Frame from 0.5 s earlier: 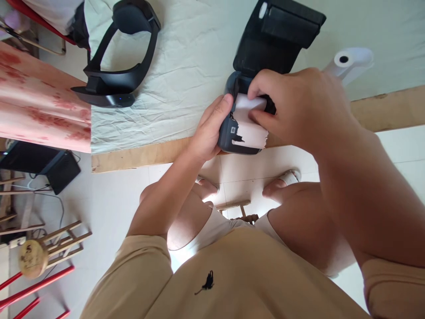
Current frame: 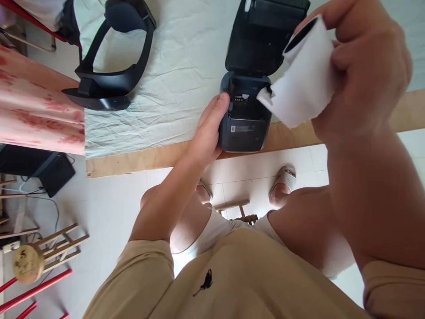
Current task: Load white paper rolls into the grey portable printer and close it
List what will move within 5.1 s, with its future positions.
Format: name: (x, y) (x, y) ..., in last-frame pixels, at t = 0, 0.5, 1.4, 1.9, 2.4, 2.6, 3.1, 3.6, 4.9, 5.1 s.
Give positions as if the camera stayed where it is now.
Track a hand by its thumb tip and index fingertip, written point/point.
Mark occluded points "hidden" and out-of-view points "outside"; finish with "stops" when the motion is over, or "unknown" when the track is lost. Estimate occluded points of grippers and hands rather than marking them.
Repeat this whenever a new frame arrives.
white paper roll with wide black core: (307, 73) (298, 62) (298, 79) (299, 88) (262, 90) (250, 105) (248, 124) (247, 136) (242, 133) (243, 121)
left hand: (224, 82)/(238, 106) (227, 90)/(235, 98) (228, 83)/(240, 102) (223, 84)/(234, 105) (220, 81)/(233, 105) (223, 81)/(235, 100) (242, 124)/(232, 102) (245, 109)/(234, 101) (207, 88)/(232, 101) (203, 90)/(232, 100)
right hand: (322, 48)/(281, 56) (278, 71)/(287, 83) unknown

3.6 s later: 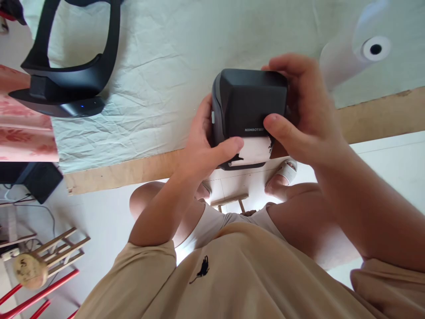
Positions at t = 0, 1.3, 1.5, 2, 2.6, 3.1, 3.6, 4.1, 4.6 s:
white paper roll with wide black core: (251, 149) (244, 146) (244, 128) (251, 123) (364, 41) (297, 77) (289, 78) stops
white paper roll with narrow core: (355, 58) (355, 58) (355, 58) (355, 58) (355, 58) (355, 58) (355, 58) (332, 67) (331, 69)
left hand: (250, 119)/(233, 104) (199, 89)/(231, 102) (193, 91)/(230, 100) (233, 96)/(243, 112) (214, 89)/(238, 99) (225, 98)/(235, 103) (224, 101)/(236, 104) (226, 91)/(235, 103) (228, 84)/(238, 102)
right hand: (268, 123)/(266, 67) (253, 145)/(271, 76) (279, 102)/(291, 80) (253, 119)/(251, 106) (361, 3)/(359, 4) (278, 100)/(294, 64) (325, 76)/(383, 18) (305, 96)/(322, 51) (310, 99)/(323, 43)

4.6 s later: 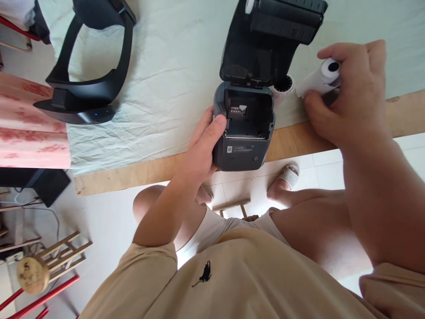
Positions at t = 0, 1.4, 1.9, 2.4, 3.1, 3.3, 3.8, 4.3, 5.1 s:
white paper roll with narrow core: (320, 79) (245, 136) (246, 135) (247, 154) (245, 154) (247, 137) (246, 132) outside (352, 58)
left hand: (225, 95)/(236, 109) (224, 103)/(234, 112) (243, 141)/(233, 110) (240, 113)/(237, 110) (198, 102)/(217, 127) (201, 101)/(230, 112) (205, 99)/(239, 114) (212, 101)/(230, 107) (216, 99)/(230, 109)
right hand: (306, 105)/(314, 56) (245, 153)/(249, 151) (274, 99)/(269, 106) unknown

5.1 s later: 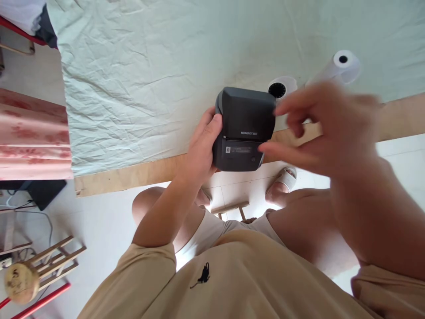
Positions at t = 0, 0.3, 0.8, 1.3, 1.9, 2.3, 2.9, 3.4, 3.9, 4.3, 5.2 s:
white paper roll with wide black core: (279, 91) (279, 91) (279, 91) (283, 100) (282, 99) (283, 98) (246, 118) (247, 118) (241, 133) (244, 142) (243, 151)
left hand: (217, 103)/(229, 113) (213, 100)/(231, 111) (216, 107)/(228, 111) (210, 105)/(228, 110) (213, 106)/(228, 113) (218, 105)/(227, 113) (218, 108)/(228, 109) (221, 111)/(229, 109) (248, 130)/(228, 113) (243, 136)/(227, 112) (198, 103)/(231, 106)
right hand: (269, 133)/(277, 111) (287, 88)/(289, 83) (271, 107)/(275, 58) (268, 111)/(268, 87) (276, 116)/(268, 90) (271, 114)/(283, 75) (247, 125)/(248, 117) (253, 118)/(256, 123) (252, 144)/(265, 143) (311, 92)/(314, 41) unknown

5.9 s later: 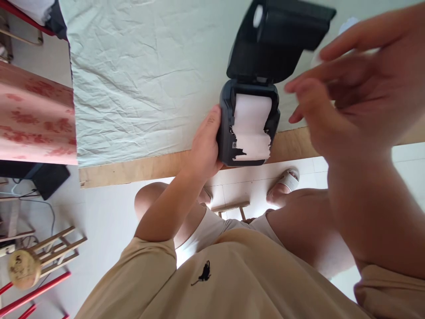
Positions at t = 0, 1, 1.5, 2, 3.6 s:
white paper roll with wide black core: (252, 120) (362, 67) (316, 91) (295, 99) (295, 99)
white paper roll with narrow core: (355, 68) (355, 68) (355, 68) (355, 68) (401, 26)
left hand: (217, 103)/(234, 111) (211, 89)/(236, 109) (209, 93)/(238, 108) (211, 90)/(239, 111) (222, 92)/(239, 108)
right hand: (295, 82)/(287, 75) (336, 58)/(330, 42) (280, 104)/(302, 90) (343, 77)/(373, 21) (333, 71)/(377, 4)

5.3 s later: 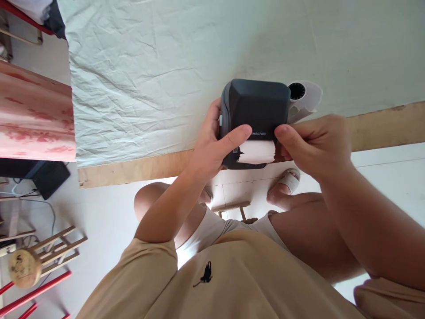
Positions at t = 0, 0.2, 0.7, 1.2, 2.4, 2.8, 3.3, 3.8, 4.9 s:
white paper roll with wide black core: (297, 97) (297, 97) (297, 97) (297, 97) (297, 97) (297, 97) (295, 97) (303, 97) (257, 134)
white paper roll with narrow core: (256, 152) (257, 149) (257, 151) (258, 128) (383, 60) (350, 72) (358, 71) stops
left hand: (259, 113)/(240, 106) (254, 107)/(244, 105) (219, 96)/(242, 113) (216, 93)/(239, 113) (223, 86)/(247, 109) (223, 90)/(247, 107) (222, 90)/(243, 106) (248, 98)/(249, 107) (262, 120)/(245, 106)
right hand: (264, 129)/(293, 158) (260, 134)/(292, 156) (259, 137)/(290, 161) (310, 94)/(299, 135) (322, 82)/(353, 67) (333, 92)/(357, 41) (280, 114)/(289, 78) (299, 112)/(310, 46) (305, 105)/(337, 27)

